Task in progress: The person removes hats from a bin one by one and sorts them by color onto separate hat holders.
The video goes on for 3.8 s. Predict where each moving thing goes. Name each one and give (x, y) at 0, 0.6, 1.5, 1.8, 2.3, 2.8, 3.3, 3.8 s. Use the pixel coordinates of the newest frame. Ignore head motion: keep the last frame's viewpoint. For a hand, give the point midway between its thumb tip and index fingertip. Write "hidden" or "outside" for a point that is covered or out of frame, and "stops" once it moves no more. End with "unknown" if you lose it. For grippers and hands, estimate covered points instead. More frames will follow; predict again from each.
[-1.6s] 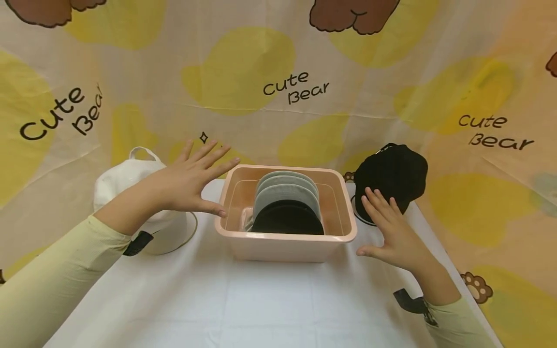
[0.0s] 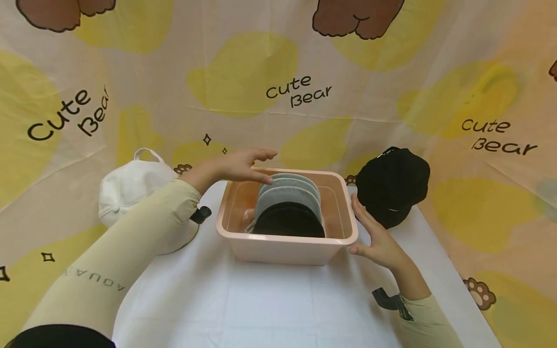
white COLORADO baseball cap: (290, 176) (290, 176) (291, 177) (290, 175) (289, 173) (287, 170) (286, 164) (283, 157)
left hand: (272, 167) (276, 173) (269, 181) (270, 178) (269, 169) (267, 159) (264, 147) (259, 134)

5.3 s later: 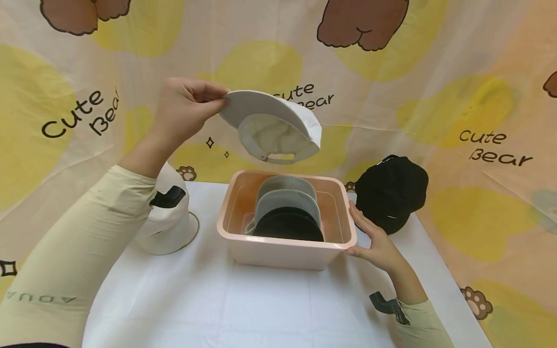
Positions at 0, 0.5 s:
white COLORADO baseball cap: (276, 126) (259, 119)
left hand: (225, 98) (199, 93)

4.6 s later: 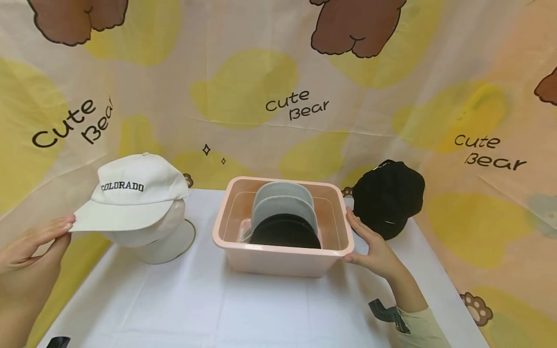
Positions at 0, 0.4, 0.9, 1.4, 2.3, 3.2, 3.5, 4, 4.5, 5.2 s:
white COLORADO baseball cap: (137, 190) (134, 198) (133, 201) (134, 206) (129, 196) stops
left hand: (65, 227) (66, 243) (67, 250) (74, 257) (83, 249) (124, 215) (148, 207) (193, 184) (237, 159) (264, 160)

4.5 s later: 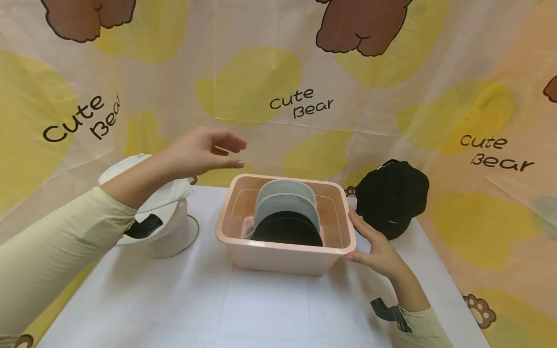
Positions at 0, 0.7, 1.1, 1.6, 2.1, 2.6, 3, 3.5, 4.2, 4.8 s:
white COLORADO baseball cap: (287, 196) (287, 196) (287, 196) (287, 196) (287, 196) (287, 198) (285, 200) (283, 192) (285, 170) (277, 151)
left hand: (240, 156) (267, 158) (276, 171) (276, 180) (275, 182) (275, 189) (273, 189) (270, 171) (264, 146) (250, 129)

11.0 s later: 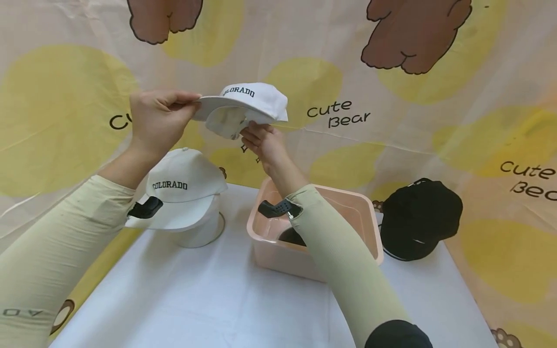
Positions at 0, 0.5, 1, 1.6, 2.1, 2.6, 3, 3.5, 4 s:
white COLORADO baseball cap: (245, 108) (241, 104) (238, 106) (230, 108) (221, 113) (217, 117) (208, 118) (201, 123) (193, 134)
left hand: (193, 97) (180, 89) (179, 94) (172, 96) (165, 103) (159, 110) (150, 118) (140, 134) (134, 149)
right hand: (247, 122) (260, 128) (267, 131) (284, 133) (319, 143) (347, 174) (367, 191) (378, 213) (382, 232)

